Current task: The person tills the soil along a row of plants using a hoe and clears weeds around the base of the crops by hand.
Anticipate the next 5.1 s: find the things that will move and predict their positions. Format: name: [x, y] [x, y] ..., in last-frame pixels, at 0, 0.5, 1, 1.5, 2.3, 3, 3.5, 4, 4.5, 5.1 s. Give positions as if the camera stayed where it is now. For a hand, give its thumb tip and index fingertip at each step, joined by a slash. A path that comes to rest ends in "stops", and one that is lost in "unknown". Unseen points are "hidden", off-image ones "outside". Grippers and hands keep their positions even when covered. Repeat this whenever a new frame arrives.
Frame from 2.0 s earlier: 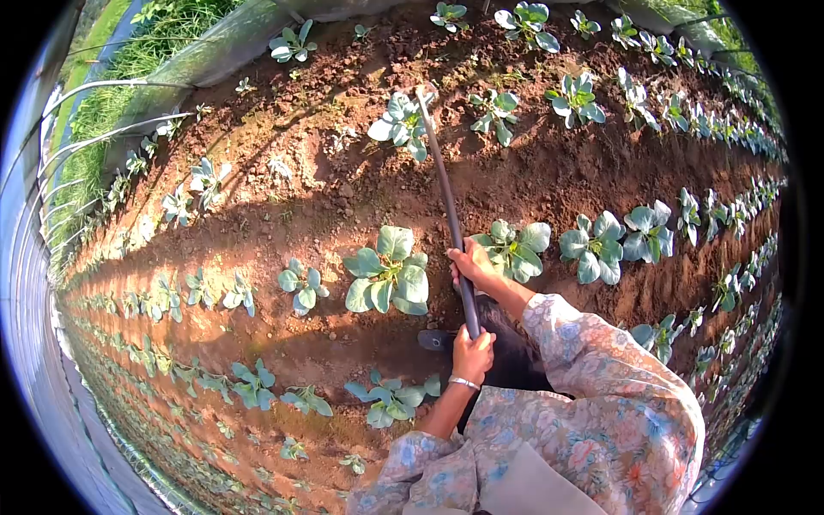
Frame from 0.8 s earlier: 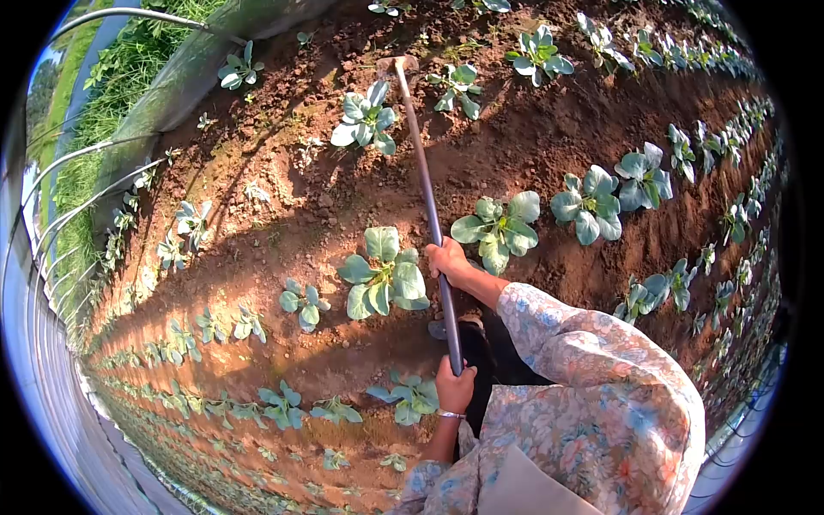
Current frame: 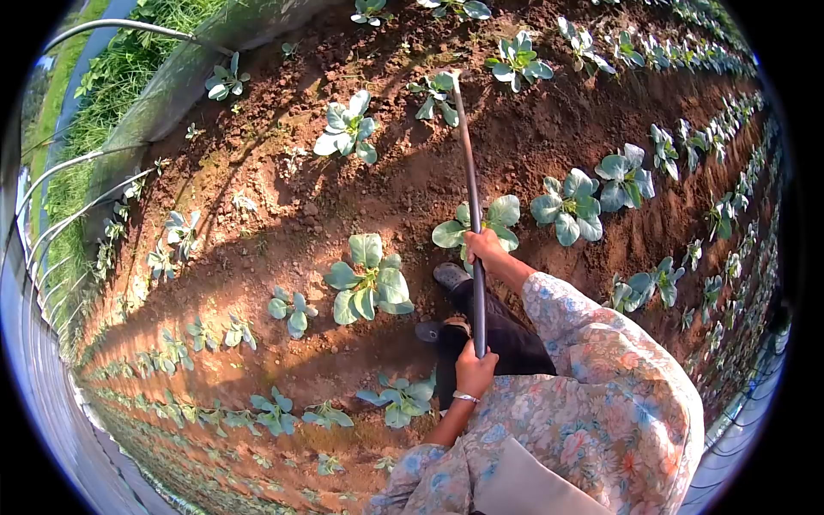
long-handled hoe: [474, 210] [476, 126] [479, 218] [477, 236] [383, 330] [318, 340] [323, 383] [329, 409] [258, 386] [290, 388]
left hand: [492, 351]/[487, 350] [486, 243]/[482, 242] [477, 351]/[471, 350] [463, 375]/[453, 370] [439, 467]/[437, 463] [391, 457]/[390, 454] [398, 495]/[394, 489] [400, 501]/[399, 498] [350, 463]/[348, 458] [349, 489]/[348, 489]
right hand: [466, 233]/[469, 241] [465, 142]/[467, 155] [465, 240]/[468, 247] [462, 256]/[472, 264] [387, 329]/[394, 333] [335, 329]/[341, 334] [338, 380]/[343, 379] [347, 407]/[349, 409] [272, 382]/[276, 383] [306, 400]/[310, 399]

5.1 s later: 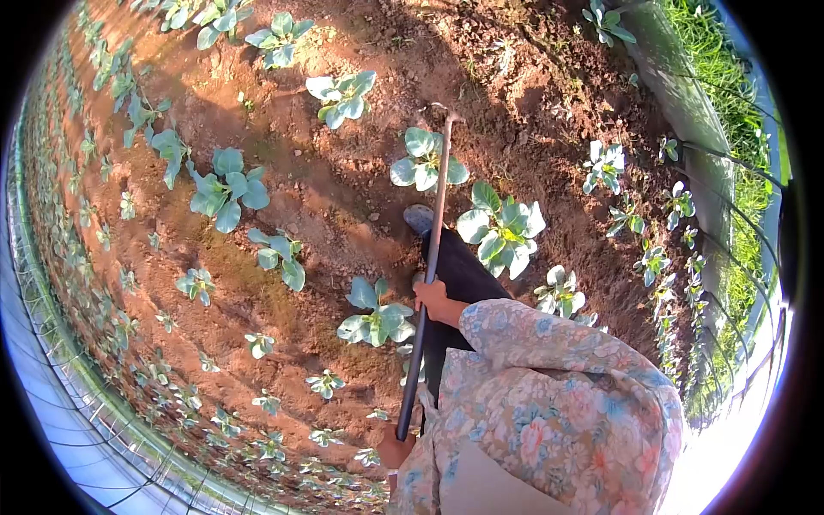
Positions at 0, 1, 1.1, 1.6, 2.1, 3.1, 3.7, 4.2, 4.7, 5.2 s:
long-handled hoe: [433, 255] [420, 196] [399, 150] [410, 173] [380, 116] [427, 230] [426, 310] [405, 344] [432, 382] [368, 299]
left hand: [410, 428]/[400, 426] [414, 378]/[403, 376] [416, 337]/[403, 332] [433, 352]/[427, 350] [433, 293]/[424, 293] [456, 370]/[449, 368] [456, 430]/[453, 427] [464, 448]/[458, 444] [461, 484]/[460, 481] [446, 405]/[432, 401]
right hand: [415, 278]/[421, 282] [402, 223]/[408, 228] [385, 170]/[393, 176] [405, 198]/[408, 206] [378, 139]/[386, 144] [418, 224]/[424, 240] [419, 312]/[424, 319] [403, 345]/[409, 349] [427, 388]/[432, 392] [365, 291]/[373, 294]

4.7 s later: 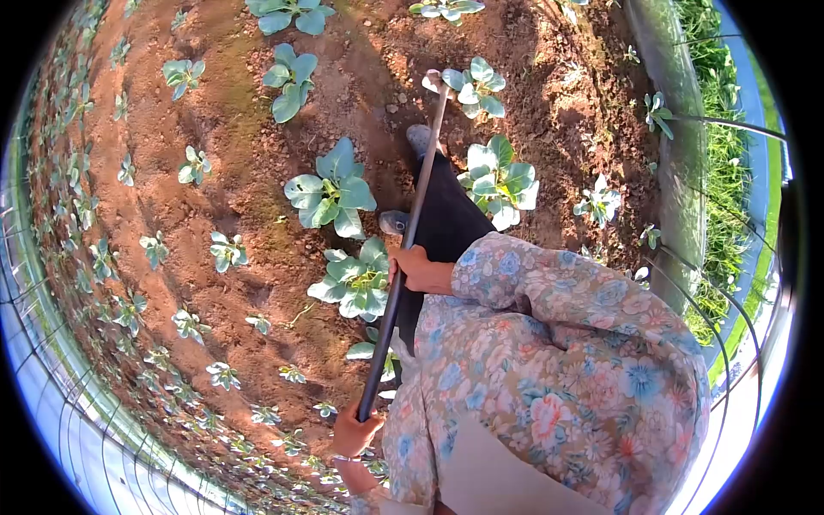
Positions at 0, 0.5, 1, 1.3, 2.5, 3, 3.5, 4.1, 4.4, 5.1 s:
long-handled hoe: [412, 229] [420, 80] [408, 106] [397, 11] hidden outside [331, 13] [294, 91] [305, 120] [308, 109]
left hand: [379, 413]/[377, 407] [438, 244]/[418, 234] [398, 316]/[384, 307] [485, 31]/outside unknown
right hand: [388, 250]/[394, 256] [397, 99]/[404, 104] [384, 129]/[390, 135] [383, 26]/[393, 32] unknown

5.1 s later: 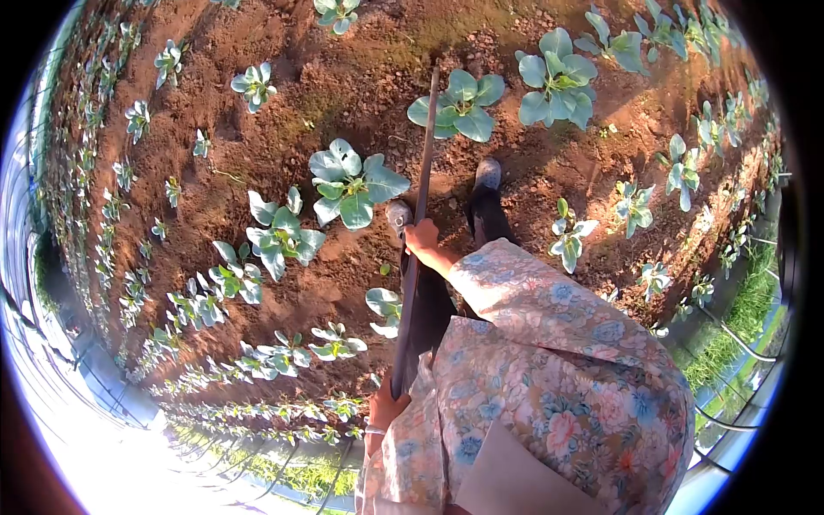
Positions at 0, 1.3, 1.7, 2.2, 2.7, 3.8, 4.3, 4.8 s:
long-handled hoe: [422, 207] [386, 228] [378, 247] [372, 257] [515, 76] [522, 118] [535, 108] [607, 78]
left hand: [406, 391]/[394, 380] [396, 405]/[382, 395] [395, 419]/[383, 418] [389, 422]/[374, 415] [464, 277]/[445, 267] [480, 316]/[465, 310] [459, 331]/[445, 323] [605, 222]/[596, 217]
right hand: [406, 226]/[411, 237] [383, 241]/[389, 251] [368, 266]/[375, 269] [361, 281]/[369, 290] [485, 85]/[487, 97] [482, 132]/[482, 142] [503, 118]/[504, 126] [565, 85]/[567, 96]

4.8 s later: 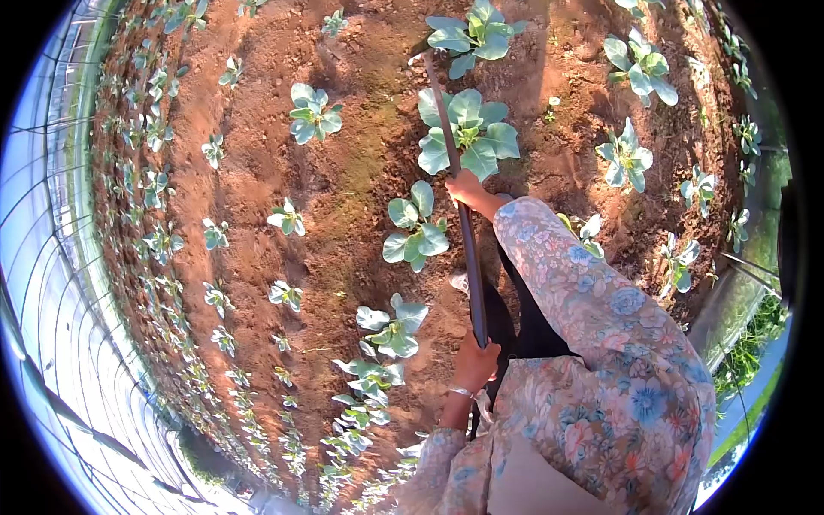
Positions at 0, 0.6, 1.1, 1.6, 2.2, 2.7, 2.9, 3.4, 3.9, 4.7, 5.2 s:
long-handled hoe: [455, 162] [430, 133] [454, 227] [380, 231] [388, 279] [344, 338] [346, 329] [391, 331] [457, 257] [511, 212] [584, 80]
left hand: [493, 346]/[485, 344] [500, 326]/[489, 325] [499, 403]/[489, 394] [411, 382]/[408, 380] [417, 418]/[413, 413] [392, 457]/[385, 453] [409, 445]/[405, 440] [428, 457]/[420, 453] [435, 419]/[426, 412] [457, 409]/[444, 394] [540, 221]/[526, 212]
right hand: [444, 183]/[451, 193] [423, 158]/[430, 163] [447, 248]/[455, 252] [382, 234]/[389, 241] [387, 281]/[394, 287] [350, 336]/[356, 342] [354, 333]/[361, 339] [390, 337]/[397, 345] [440, 278]/[448, 281] [485, 229]/[488, 238] [557, 89]/[556, 102]

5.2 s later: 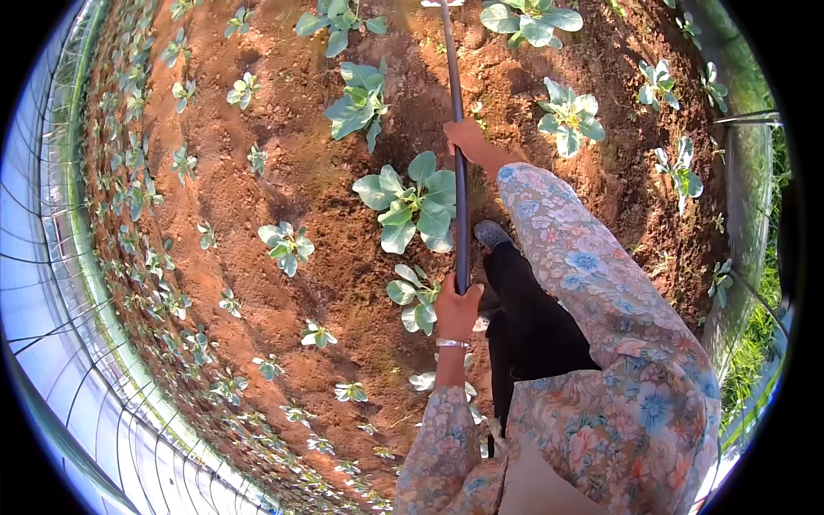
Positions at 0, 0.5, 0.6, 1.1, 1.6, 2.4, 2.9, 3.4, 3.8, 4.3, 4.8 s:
long-handled hoe: [457, 113] [425, 220] [425, 243] [432, 206] [450, 212] [460, 393] [476, 376] [449, 441] [503, 342] [518, 373] [495, 362]
left hand: [475, 292]/[462, 289] [427, 412]/[415, 407] [436, 436]/[425, 432] [413, 386]/[403, 377] [440, 403]/[429, 396] [458, 501]/[447, 495] [465, 480]/[458, 473] outside [489, 465]/[481, 460] [487, 486]/[481, 477] [485, 475]/[475, 469]
right hand: [445, 132]/[451, 146] [411, 241]/[413, 249] [410, 257]/[414, 265] [417, 218]/[418, 226] [433, 222]/[435, 235] [445, 388]/[449, 391] [464, 371]/[466, 379] [432, 445]/[438, 448] [484, 333]/[487, 344] [503, 375]/[505, 382] [478, 356]/[484, 361]

